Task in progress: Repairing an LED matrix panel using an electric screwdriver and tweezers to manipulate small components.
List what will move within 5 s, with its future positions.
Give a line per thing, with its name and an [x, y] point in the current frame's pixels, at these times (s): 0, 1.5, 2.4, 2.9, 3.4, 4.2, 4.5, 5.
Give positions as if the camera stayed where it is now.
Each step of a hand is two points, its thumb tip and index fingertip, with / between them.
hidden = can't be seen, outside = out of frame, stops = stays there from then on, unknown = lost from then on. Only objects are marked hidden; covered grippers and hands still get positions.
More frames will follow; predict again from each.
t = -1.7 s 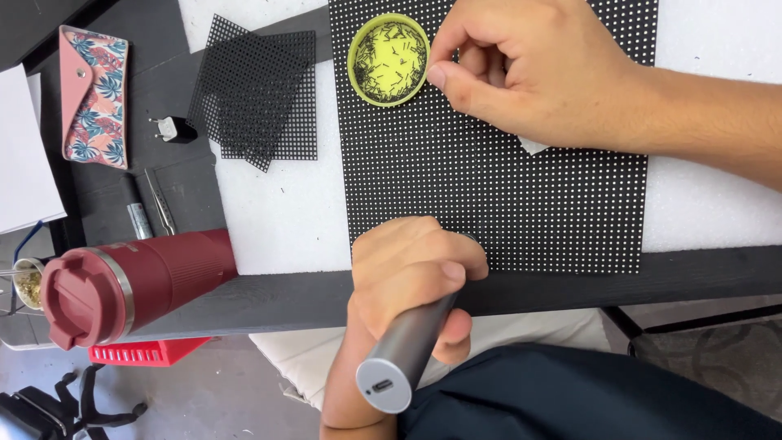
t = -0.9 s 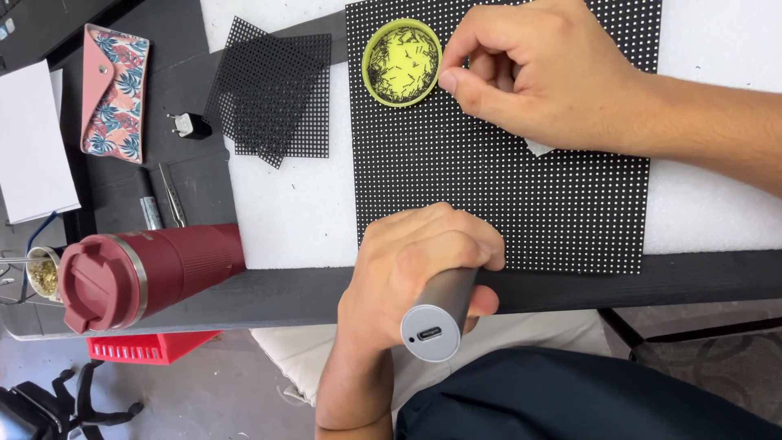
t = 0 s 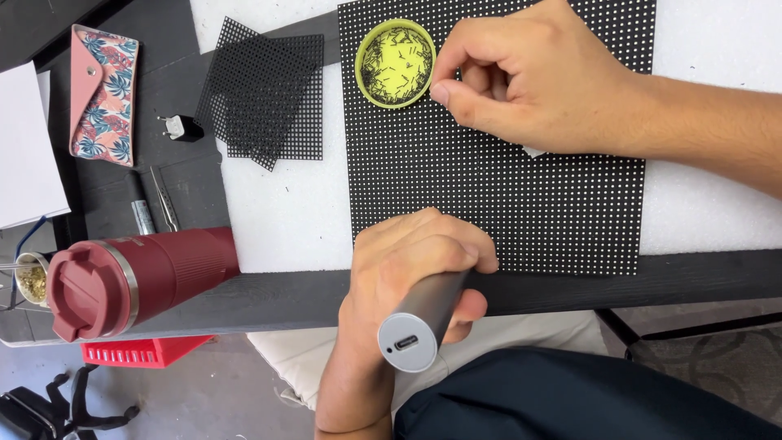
silver electric screwdriver: [428, 310] [229, 322] [311, 210] [312, 219] stops
black square mesh cover: [422, 196] [422, 196] [422, 196] [431, 212] [428, 207] stops
left hand: [480, 299]/[462, 266] [201, 344]/[198, 281] [297, 203]/[265, 191] [373, 280]/[343, 253] [376, 279]/[339, 242] [358, 272]/[333, 231] [360, 269]/[336, 229] [361, 270]/[341, 229]
right hand: [437, 91]/[443, 91] [412, 162]/[402, 151] [415, 86]/[420, 74] [419, 98]/[432, 96] [423, 101]/[435, 98] [422, 146]/[418, 121] [424, 140]/[417, 118] [435, 107]/[437, 110]

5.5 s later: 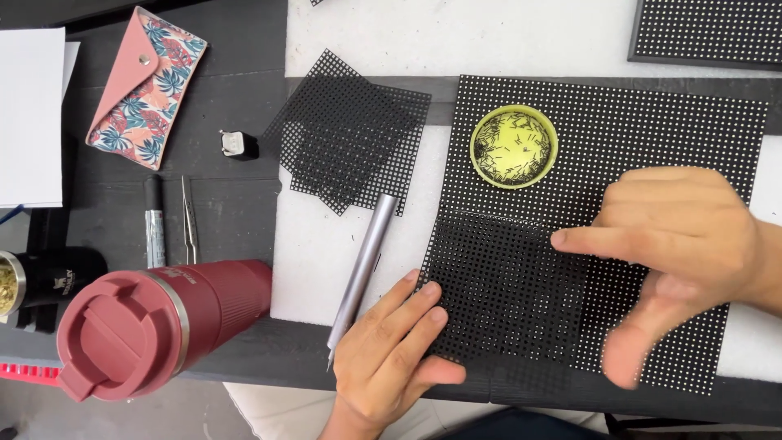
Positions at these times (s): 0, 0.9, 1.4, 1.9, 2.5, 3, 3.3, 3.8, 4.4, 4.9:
black square mesh cover: [502, 299] [431, 304] [395, 293] [401, 294] [362, 308] [327, 164] [335, 144] stops
left hand: [458, 374]/[440, 313] [427, 302]/[424, 276] [424, 301]/[423, 283] [424, 303]/[421, 285] [390, 314]/[386, 297] [316, 250]/[318, 190] [353, 221]/[304, 169] [452, 274]/[411, 222] [459, 273]/[402, 208] [454, 276]/[417, 226]
right hand: [613, 387]/[562, 241] [563, 386]/[531, 312] [549, 378]/[517, 295] [546, 370]/[516, 296] [541, 368]/[506, 298] [537, 376]/[496, 309] [540, 377]/[500, 313] [529, 377]/[494, 310] [527, 372]/[490, 304] [531, 371]/[496, 308]

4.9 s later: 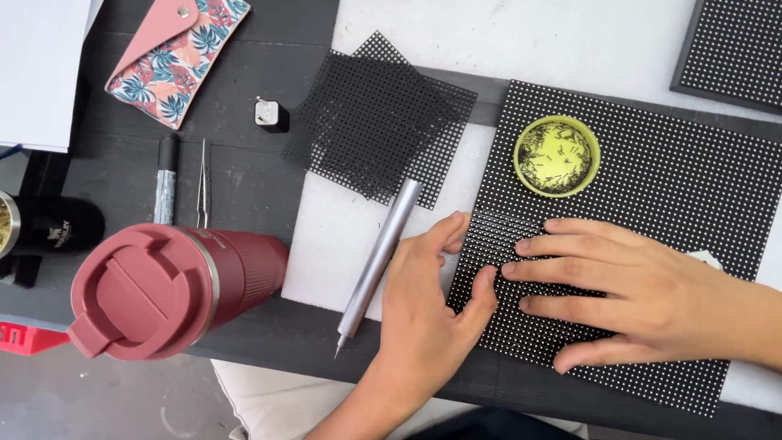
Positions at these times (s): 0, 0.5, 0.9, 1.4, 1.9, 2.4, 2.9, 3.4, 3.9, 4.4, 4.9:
metal tweezers: [203, 185] [203, 185] [203, 185] [203, 185] [203, 185] [203, 168] [303, 210] [451, 272] [442, 255] [444, 260] [450, 266]
left hand: [487, 270]/[457, 217] [488, 277]/[468, 228] [491, 250]/[492, 235] [507, 276]/[504, 253] [22, 363]/[48, 343] [158, 229]/[153, 235] outside [498, 259]/[500, 252] [474, 234]/[486, 225] [473, 236]/[485, 230] [475, 238]/[491, 237]
right hand: [552, 373]/[525, 307] [560, 373]/[554, 318] [565, 373]/[557, 318] [560, 392]/[546, 338] [559, 396]/[541, 346] [573, 402]/[554, 356] [584, 389]/[574, 343] [574, 371]/[564, 313] [561, 356]/[553, 298] [559, 355]/[552, 298] [565, 353]/[558, 299]

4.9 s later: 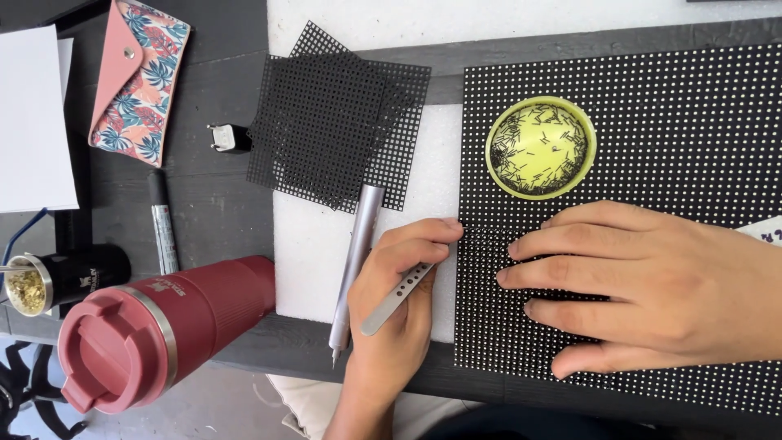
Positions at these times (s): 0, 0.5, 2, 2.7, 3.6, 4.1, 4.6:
metal tweezers: [406, 287] [396, 282] [406, 278] [398, 274] [425, 318] [402, 314] [482, 421]
left hand: [425, 255]/[438, 256] [427, 253]/[436, 255] [431, 254]/[442, 245] [429, 252]/[440, 246] [440, 270]/[459, 266] [444, 270]/[443, 276] [526, 358]/[530, 364]
right hand: [550, 374]/[539, 310] [553, 376]/[540, 311] [553, 378]/[538, 313] [552, 382]/[534, 316] [545, 371]/[536, 306] [550, 370]/[536, 305] [564, 327]/[550, 307]

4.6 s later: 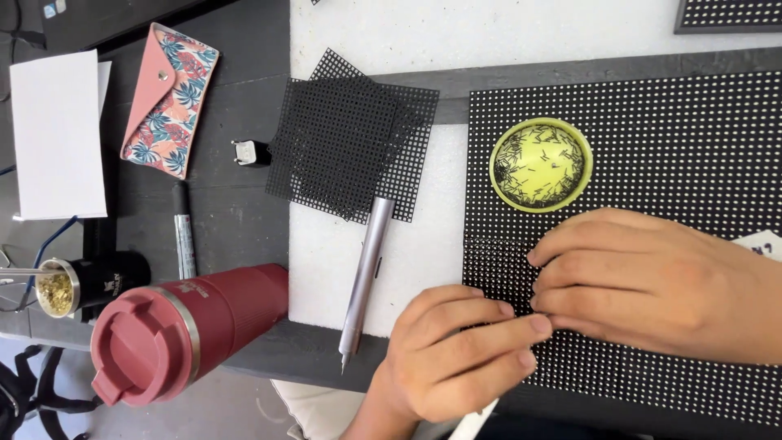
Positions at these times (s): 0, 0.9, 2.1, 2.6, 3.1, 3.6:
metal tweezers: [479, 413] [399, 369] [423, 279] [422, 279] [434, 286] [434, 286]
left hand: [520, 352]/[523, 358] [426, 378]/[416, 364] [424, 339]/[416, 341] [422, 358]/[421, 346] [495, 404]/[463, 386] [523, 416]/[521, 399]
right hand: [556, 326]/[544, 308] [649, 143]/[657, 135] [610, 183]/[608, 129] [595, 194]/[585, 127] unknown

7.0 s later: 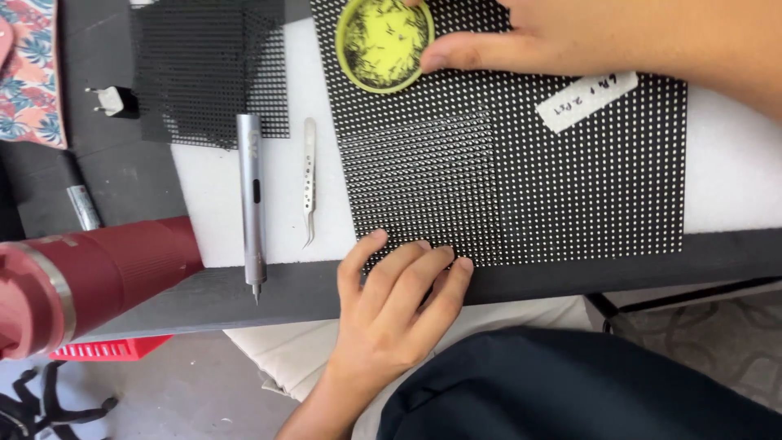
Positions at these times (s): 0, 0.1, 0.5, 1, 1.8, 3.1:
black square mesh cover: [198, 71] [198, 71] [198, 71] [198, 71] [190, 53] [316, 161]
left hand: [454, 262]/[462, 269] [454, 275]/[457, 280] [315, 369]/[331, 363] [161, 204]/[94, 184] [238, 72]/[127, 32] [265, 235]/[234, 216]

